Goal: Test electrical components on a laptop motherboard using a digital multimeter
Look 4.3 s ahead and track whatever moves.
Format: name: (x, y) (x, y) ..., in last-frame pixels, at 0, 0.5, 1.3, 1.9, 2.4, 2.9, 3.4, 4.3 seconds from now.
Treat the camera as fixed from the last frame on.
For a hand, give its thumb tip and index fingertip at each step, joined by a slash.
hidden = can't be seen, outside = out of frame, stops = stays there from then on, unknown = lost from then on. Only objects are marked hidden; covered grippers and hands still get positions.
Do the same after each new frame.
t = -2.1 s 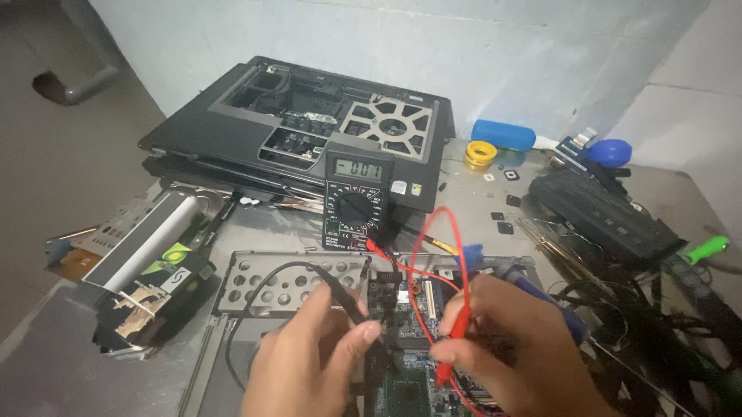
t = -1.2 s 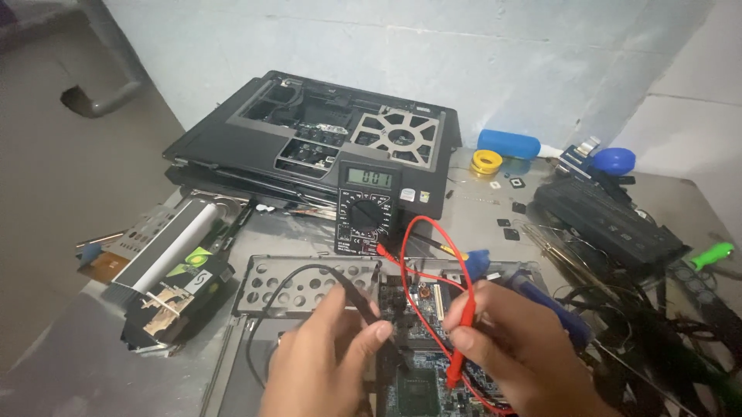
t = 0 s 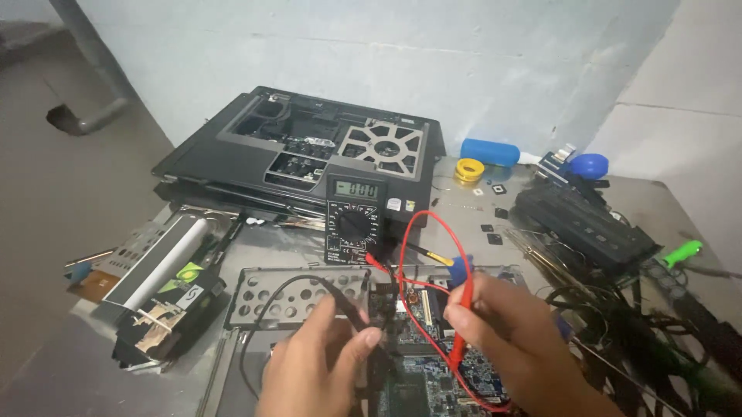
left hand: (371, 334)/(359, 321) (371, 332)/(358, 327) (371, 332)/(360, 327) (373, 332)/(361, 321) (372, 329)/(346, 332) (373, 331)/(363, 322) (374, 330)/(363, 332) (374, 333)/(360, 334)
right hand: (453, 310)/(460, 332) (460, 296)/(477, 325) (462, 293)/(476, 324) (462, 293)/(467, 319) (459, 295)/(485, 320) (455, 297)/(490, 322) (454, 297)/(476, 326) (453, 299)/(460, 303)

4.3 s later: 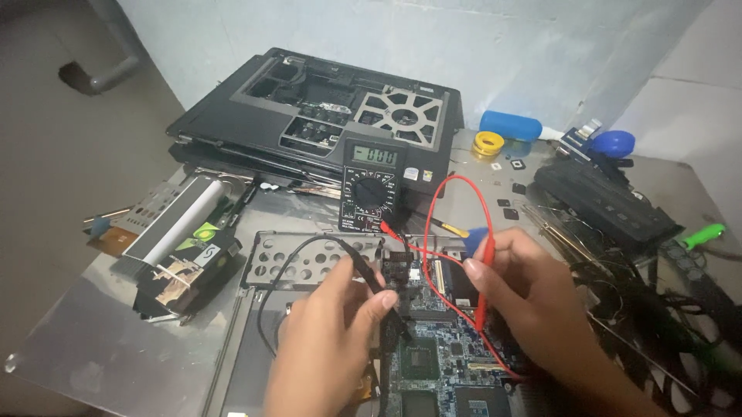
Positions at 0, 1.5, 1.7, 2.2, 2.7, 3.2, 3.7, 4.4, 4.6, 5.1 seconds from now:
red multimeter probe: (485, 284) (477, 286) (477, 287) (477, 287) (475, 291) stops
right hand: (469, 268)/(475, 272) (464, 271)/(483, 286) (461, 272)/(481, 285) (458, 272)/(484, 287) (458, 276)/(485, 289) (457, 274)/(482, 285) (454, 274)/(477, 283) (457, 277)/(469, 253) (459, 276)/(470, 240) (457, 277)/(469, 245)

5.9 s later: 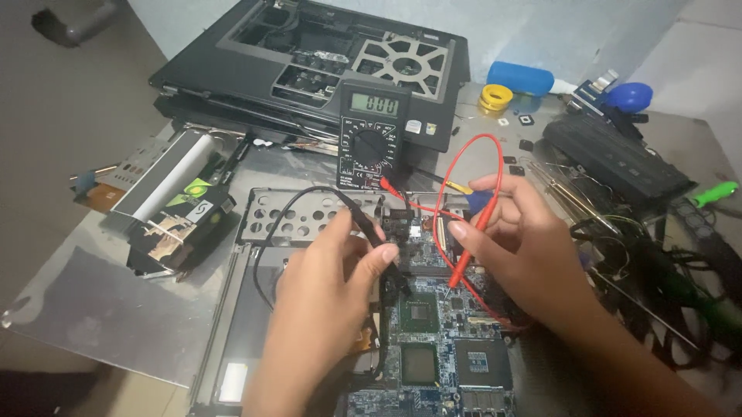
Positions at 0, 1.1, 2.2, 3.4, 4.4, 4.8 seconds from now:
left hand: (389, 247)/(365, 258) (388, 250)/(373, 250) (385, 247)/(369, 252) (386, 247)/(363, 254) (383, 243)/(374, 243) (377, 242)/(370, 236)
right hand: (458, 232)/(472, 199) (461, 229)/(494, 175) (466, 222)/(497, 168) (469, 221)/(494, 159) (450, 240)/(451, 248) (450, 241)/(452, 253)

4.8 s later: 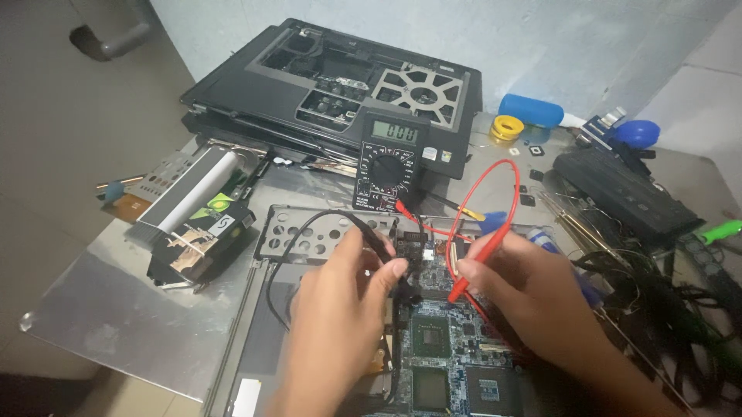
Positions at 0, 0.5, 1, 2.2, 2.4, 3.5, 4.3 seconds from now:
left hand: (396, 265)/(389, 259) (399, 265)/(377, 267) (398, 264)/(386, 263) (398, 264)/(380, 266) (397, 265)/(378, 268) (398, 265)/(385, 268) (399, 264)/(385, 264)
right hand: (465, 267)/(467, 279) (464, 269)/(466, 277) (463, 267)/(465, 277) (464, 266)/(469, 278) (461, 268)/(466, 279) (465, 270)/(507, 191) (463, 269)/(486, 227)

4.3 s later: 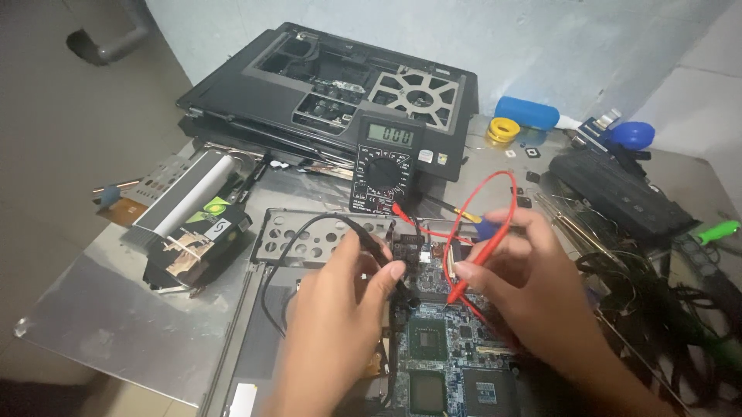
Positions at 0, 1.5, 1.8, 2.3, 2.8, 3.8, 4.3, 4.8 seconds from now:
right hand: (459, 272)/(482, 230) (458, 266)/(481, 252) (460, 266)/(479, 248) (460, 265)/(479, 252) (459, 267)/(478, 252) (456, 268)/(478, 251) (458, 268)/(479, 254) (457, 268)/(480, 260)

